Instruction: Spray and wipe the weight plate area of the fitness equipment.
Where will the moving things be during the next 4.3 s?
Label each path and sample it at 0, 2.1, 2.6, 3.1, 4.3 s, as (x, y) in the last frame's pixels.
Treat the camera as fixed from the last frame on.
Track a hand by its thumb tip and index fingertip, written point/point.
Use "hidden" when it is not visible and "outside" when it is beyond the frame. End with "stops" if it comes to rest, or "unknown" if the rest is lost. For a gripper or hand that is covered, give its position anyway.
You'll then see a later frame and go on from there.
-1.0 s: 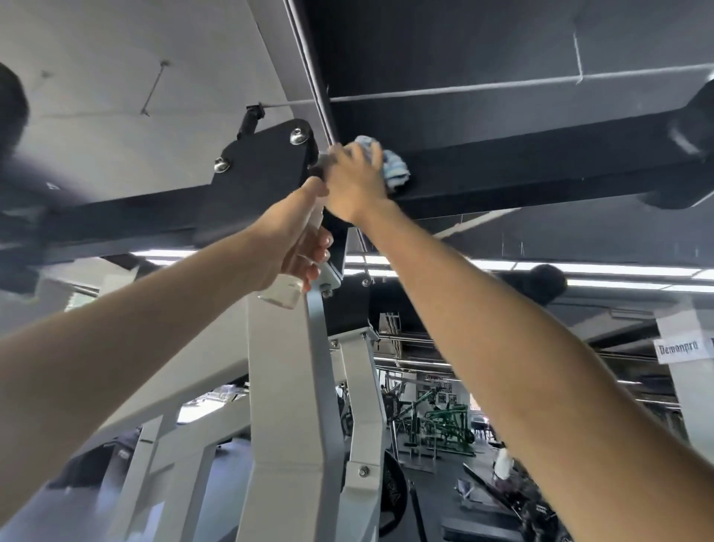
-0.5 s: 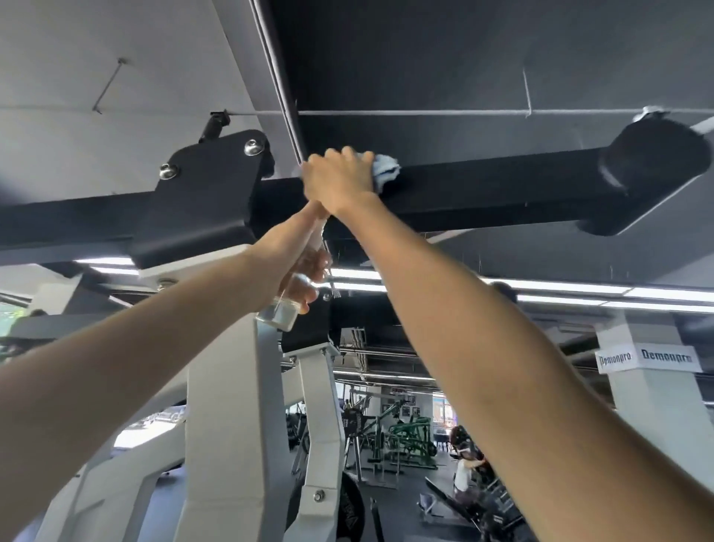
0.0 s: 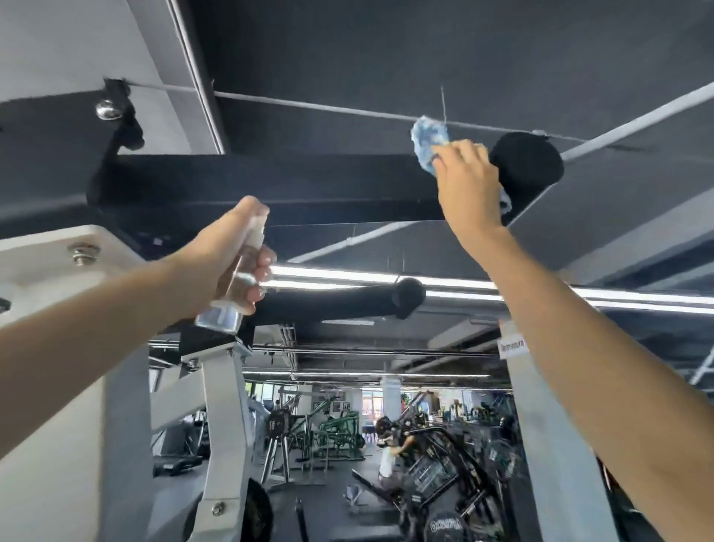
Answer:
clear spray bottle: (235, 279) (245, 302) (173, 303) (128, 297) outside
blue and white striped rag: (437, 151) (404, 177) (456, 171) (380, 194) (132, 228)
left hand: (273, 210)/(266, 256) (290, 233)/(277, 285) (223, 226)/(205, 278) (187, 217)/(162, 275) (45, 224)/outside
right hand: (440, 157)/(441, 159) (366, 181)/(369, 174) (431, 200)/(445, 159) (380, 218)/(367, 161) (133, 224)/(131, 225)

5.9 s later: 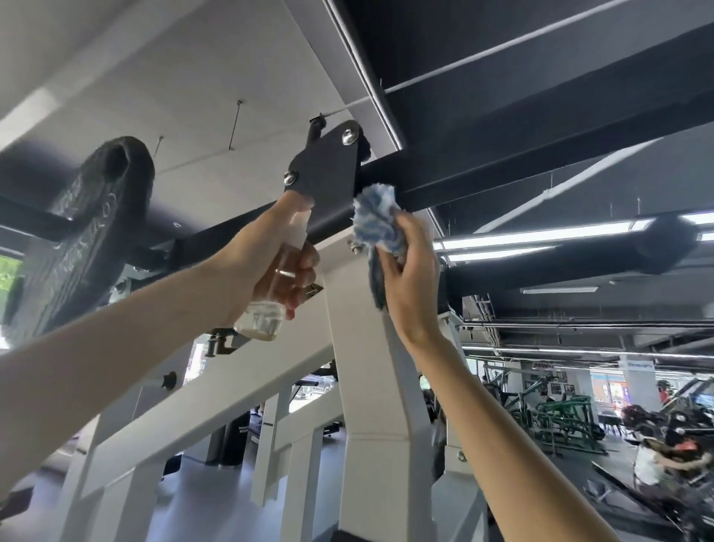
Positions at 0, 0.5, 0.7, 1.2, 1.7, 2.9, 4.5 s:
clear spray bottle: (268, 302) (232, 289) (222, 307) (218, 333) (239, 350) (294, 455) (227, 331)
blue and white striped rag: (377, 229) (401, 267) (341, 230) (321, 262) (357, 404) (426, 417) (282, 214)
right hand: (377, 243)/(383, 217) (412, 264)/(405, 263) (353, 243)/(352, 219) (331, 281)/(315, 275) (364, 433)/(338, 408) (365, 428)/(420, 398) (261, 228)/(249, 214)

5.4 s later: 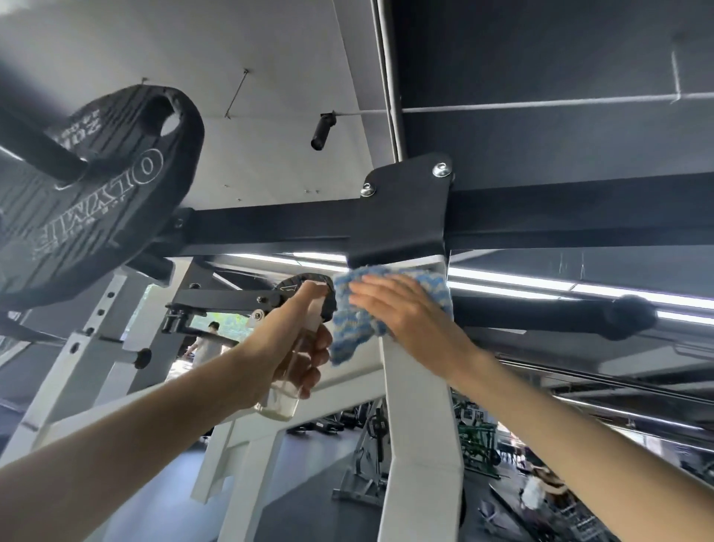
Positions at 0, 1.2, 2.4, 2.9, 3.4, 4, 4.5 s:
clear spray bottle: (291, 367) (356, 368) (544, 348) (611, 357) (630, 378) (548, 364) (388, 404)
blue and white striped rag: (377, 302) (398, 223) (610, 185) outside outside (630, 229) (447, 262)
left hand: (329, 288)/(320, 345) (393, 287)/(385, 348) (576, 286)/(575, 336) (645, 284)/(647, 343) (653, 303)/(668, 367) (575, 291)/(584, 352) (435, 315)/(432, 389)
right hand: (388, 315)/(356, 301) (396, 219)/(381, 186) (550, 177)/(547, 177) outside outside (601, 221)/(650, 240) (434, 293)/(451, 253)

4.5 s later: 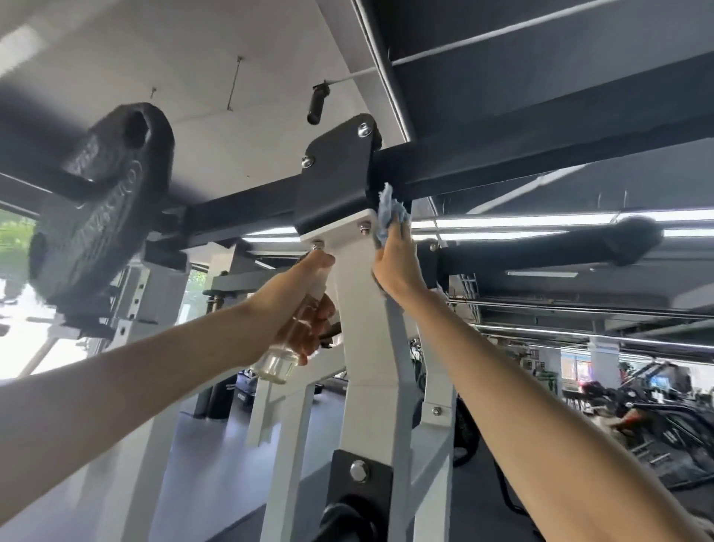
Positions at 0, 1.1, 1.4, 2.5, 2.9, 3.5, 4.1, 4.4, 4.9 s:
clear spray bottle: (293, 332) (169, 533) outside (142, 540) outside outside outside outside outside
blue and white striped rag: (389, 216) (364, 447) (339, 453) (281, 519) outside outside outside outside outside
left hand: (338, 261)/(324, 317) (244, 424)/(203, 515) (222, 462)/outside (207, 470)/(163, 527) outside outside outside outside outside
right hand: (380, 245)/(393, 206) (372, 464)/(342, 435) (362, 469)/(332, 421) outside/(298, 515) outside outside outside outside outside

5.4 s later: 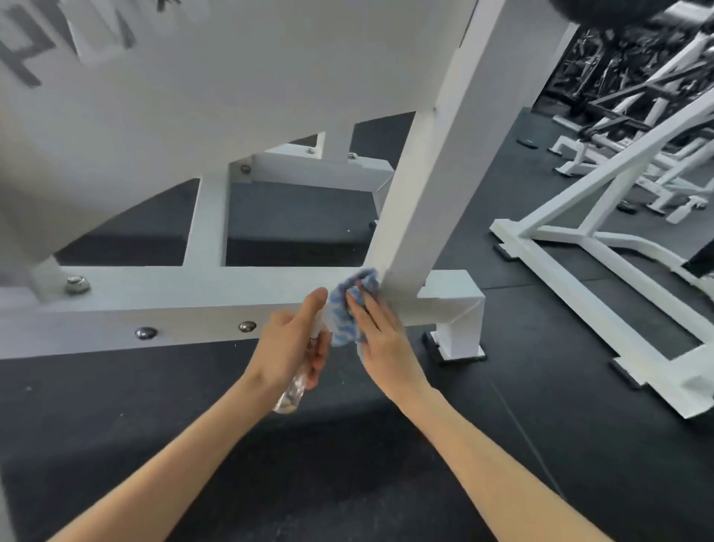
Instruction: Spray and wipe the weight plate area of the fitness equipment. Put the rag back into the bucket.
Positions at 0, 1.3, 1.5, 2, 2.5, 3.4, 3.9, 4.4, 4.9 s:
clear spray bottle: (300, 371) (344, 377) (372, 374) (374, 369) (372, 362) (221, 395) outside outside hidden
blue and white striped rag: (348, 307) (444, 303) (438, 286) (484, 298) (471, 349) (315, 302) (151, 302) outside hidden
left hand: (325, 287)/(321, 354) (365, 310)/(357, 362) (392, 312)/(383, 364) (387, 312)/(382, 362) (387, 315)/(376, 360) (240, 310)/(242, 368) (54, 445)/(51, 423) outside unknown
right hand: (358, 336)/(355, 288) (444, 319)/(436, 292) (442, 282)/(430, 274) (485, 297)/(489, 289) (477, 313)/(469, 319) (321, 299)/(316, 289) (117, 312)/(93, 286) outside unknown

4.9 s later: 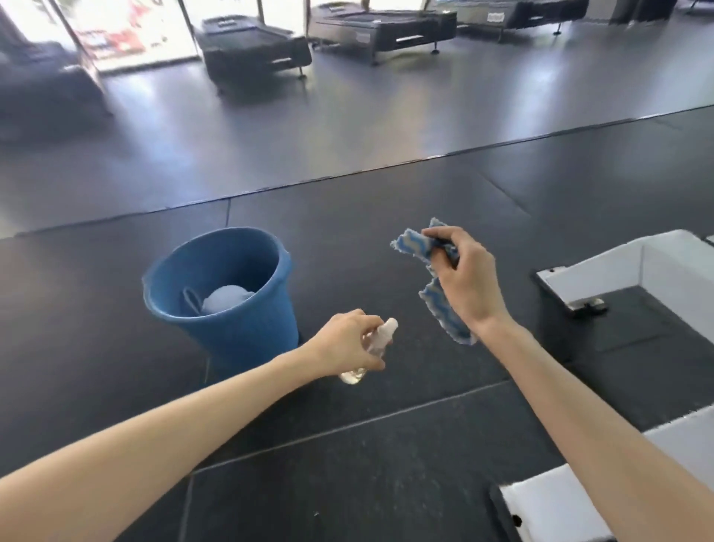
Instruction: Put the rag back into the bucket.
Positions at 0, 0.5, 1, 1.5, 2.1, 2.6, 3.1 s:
clear spray bottle: (368, 352) (323, 377) (310, 387) stops
blue and white striped rag: (435, 277) (346, 302) (322, 252) (284, 221) (218, 206) (219, 187) (307, 276)
left hand: (388, 361)/(386, 335) (326, 383)/(335, 365) (308, 270)/(319, 285) (254, 226)/(249, 231) (204, 156)/(203, 167) (174, 143)/(196, 120) (233, 239)/(249, 242)
right hand: (435, 248)/(423, 232) (336, 278)/(343, 262) (313, 230)/(334, 199) (311, 164)/(320, 173) (225, 140)/(231, 132) (218, 132)/(232, 116) (346, 248)/(354, 235)

